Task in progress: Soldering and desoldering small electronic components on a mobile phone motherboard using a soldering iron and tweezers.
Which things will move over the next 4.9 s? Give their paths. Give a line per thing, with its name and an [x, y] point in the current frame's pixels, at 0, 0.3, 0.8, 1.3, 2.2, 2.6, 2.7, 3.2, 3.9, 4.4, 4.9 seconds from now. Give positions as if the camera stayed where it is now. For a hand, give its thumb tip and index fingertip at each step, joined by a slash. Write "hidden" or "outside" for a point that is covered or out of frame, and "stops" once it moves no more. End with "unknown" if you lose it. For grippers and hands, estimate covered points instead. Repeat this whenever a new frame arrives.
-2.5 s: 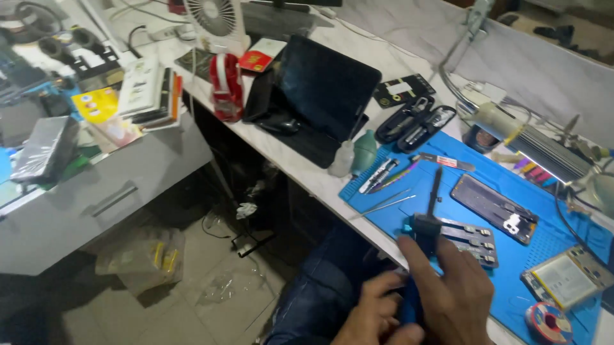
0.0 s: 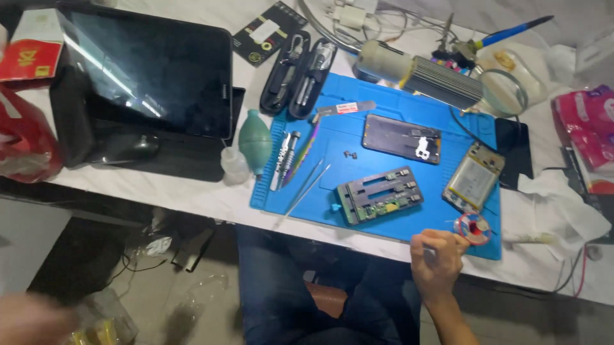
small green circuit board: [384, 208] [384, 208] [384, 208] [383, 210] [379, 211] [380, 215] [378, 209] [397, 224] [406, 232] [407, 238] [395, 217]
left hand: [131, 331]/[141, 328] [378, 234]/[384, 202] [339, 231]/[342, 205] [342, 213]/[336, 209] [338, 217]/[336, 210] [341, 213]/[335, 214] [339, 214]/[334, 217] [348, 240]/[337, 207] [401, 247]/[356, 193] [401, 249]/[365, 210] [278, 202]/[205, 189]
right hand: [417, 238]/[422, 246] [419, 243]/[418, 244] [401, 212]/[398, 200] [399, 212]/[398, 205] [398, 212]/[394, 203] [397, 211]/[396, 204] [397, 212]/[394, 203] [409, 229]/[414, 219] [441, 241]/[433, 200] [423, 235]/[418, 202] [408, 208]/[395, 184]

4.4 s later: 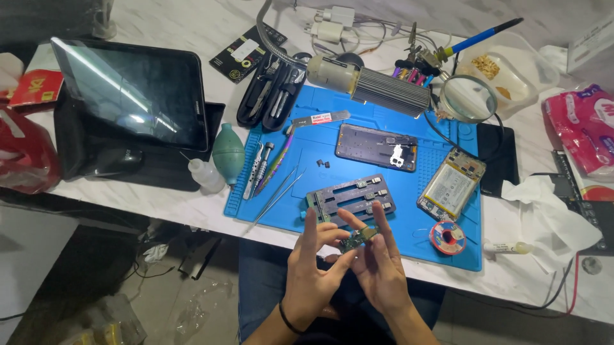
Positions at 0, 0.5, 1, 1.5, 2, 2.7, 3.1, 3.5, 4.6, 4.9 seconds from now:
small green circuit board: [357, 240] [352, 220] [357, 212] [353, 214] [351, 217] [353, 216] [384, 212] [425, 220] [390, 214] [388, 211]
clear needle-tip squeeze bottle: [206, 176] [206, 176] [211, 176] [297, 274] [313, 266] [311, 270] [246, 222] [193, 187] [200, 188] [200, 188]
left hand: [355, 252]/[308, 211] [227, 203]/[149, 190] [220, 178]/[197, 159] [319, 286]/[313, 250] [336, 273]/[311, 270] [336, 273]/[310, 270] [254, 227]/[245, 201] [208, 193]/[190, 177] [279, 183]/[272, 174] [282, 167]/[268, 171]
right hand: [375, 238]/[373, 205] [364, 211]/[354, 187] [367, 203]/[357, 187] [370, 204]/[353, 190] [370, 208]/[351, 192] [372, 207]/[354, 190] [390, 207]/[385, 193] [439, 226]/[436, 218] [400, 225]/[398, 210] [398, 225]/[394, 204]

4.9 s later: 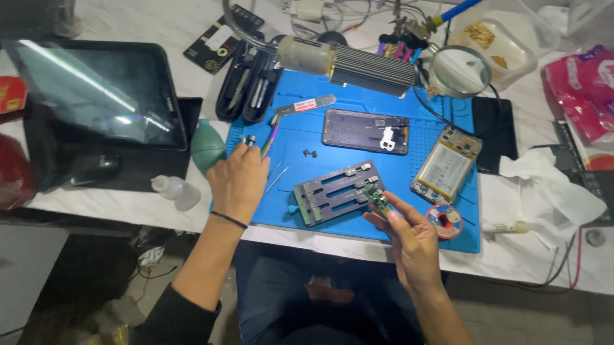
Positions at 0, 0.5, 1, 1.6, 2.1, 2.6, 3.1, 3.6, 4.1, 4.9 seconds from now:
small green circuit board: [378, 200] [370, 206] [370, 212] [366, 211] [366, 211] [342, 245] [343, 247] [353, 244] [364, 239] [377, 221]
purple and green toothbrush: [264, 151] [336, 250] [331, 241] [338, 248] [338, 246] [305, 218] [327, 225] [337, 221] [340, 214] [347, 254]
left hand: [266, 161]/[252, 167] [322, 262]/[331, 239] [324, 258]/[327, 240] [324, 258]/[329, 241] [322, 255]/[329, 239] [323, 243]/[317, 219] [340, 251]/[338, 237] [350, 245]/[349, 234] [355, 239]/[346, 209] [324, 267]/[335, 252]
right hand: [390, 214]/[385, 193] [384, 227]/[379, 205] [383, 230]/[380, 207] [379, 231]/[376, 208] [380, 231]/[375, 208] [358, 253]/[353, 227] [362, 256]/[360, 225] [373, 254]/[372, 221] [380, 250]/[385, 214] [390, 236]/[403, 203]

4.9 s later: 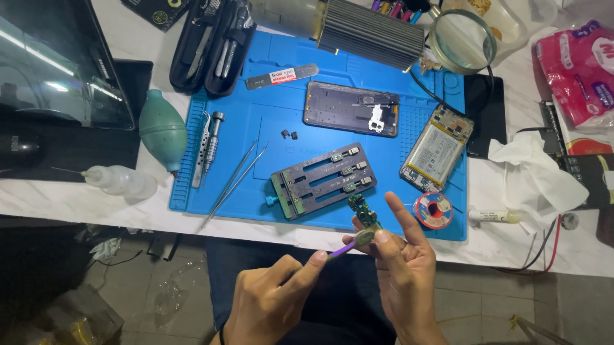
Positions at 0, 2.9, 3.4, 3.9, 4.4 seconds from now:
small green circuit board: [365, 215] hidden hidden [350, 106] [358, 177]
purple and green toothbrush: [332, 255] hidden hidden [274, 215] [323, 213]
right hand: [380, 234]/[393, 194] [365, 102]/[353, 95] [365, 103]/[366, 88] [359, 119]/[385, 92] [371, 197]/[397, 156]

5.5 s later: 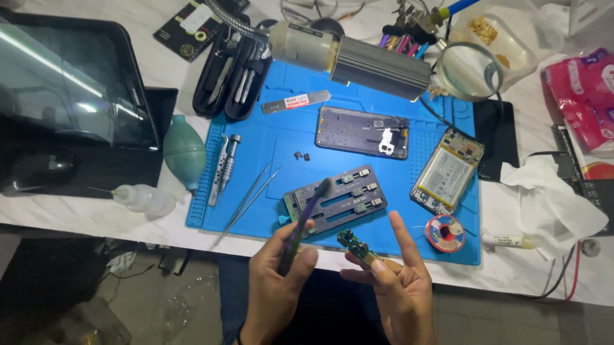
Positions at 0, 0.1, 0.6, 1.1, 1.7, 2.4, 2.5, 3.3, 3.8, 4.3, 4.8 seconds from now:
small green circuit board: [358, 249] [358, 249] [359, 246] [361, 246] [367, 254] [374, 262] [371, 262] [368, 290] [382, 288] [382, 271] [376, 276]
purple and green toothbrush: [302, 225] [321, 224] [332, 223] [332, 224] [335, 238] [322, 275] [296, 267] [306, 294] [324, 305] [299, 288] [309, 296]
left hand: [314, 249]/[315, 228] [332, 247]/[333, 227] [341, 241]/[345, 229] [340, 241]/[346, 230] [342, 260]/[350, 239] [311, 299]/[316, 268] [289, 291]/[291, 262] [282, 320]/[293, 290] [305, 324]/[312, 300] [288, 302]/[289, 284] [292, 309]/[301, 294]
right hand: [374, 262]/[396, 216] [374, 262]/[395, 217] [372, 256]/[398, 217] [380, 256]/[408, 216] [385, 259]/[411, 217] [390, 267]/[427, 222] [395, 270]/[429, 226] [396, 308]/[449, 270] [394, 298]/[441, 286] [409, 282]/[443, 233] [402, 285]/[437, 233]

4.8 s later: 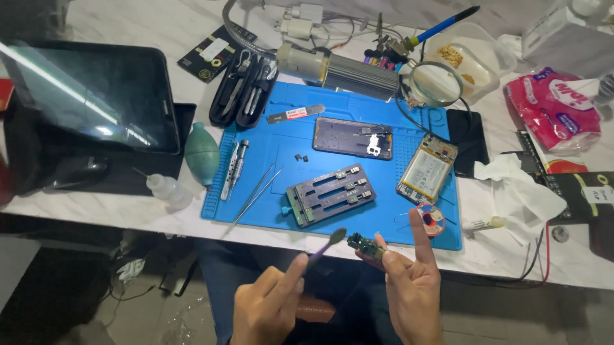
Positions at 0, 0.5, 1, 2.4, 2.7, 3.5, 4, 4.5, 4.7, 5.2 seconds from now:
small green circuit board: [366, 247] [368, 249] [363, 247] [358, 275] [361, 275] [369, 245] [364, 232] [356, 233] [355, 240] [361, 219]
purple and green toothbrush: [309, 262] [322, 266] [322, 266] [330, 263] [334, 273] [328, 247] [339, 232] [340, 222] [347, 227] [322, 204]
left hand: [295, 275]/[302, 257] [309, 282]/[313, 262] [312, 290]/[313, 263] [336, 280]/[340, 283] [340, 290]/[345, 287] [334, 259]/[333, 269] [348, 249]/[350, 257] [339, 234]/[343, 243] [341, 239]/[333, 256] [325, 220]/[324, 200]
right hand: [387, 251]/[415, 210] [384, 253]/[412, 210] [383, 262]/[423, 223] [377, 267]/[419, 214] [383, 265]/[384, 264] [371, 254]/[363, 267] [360, 247]/[356, 258] [366, 232]/[364, 253] [368, 234]/[353, 238] [368, 216]/[359, 241]

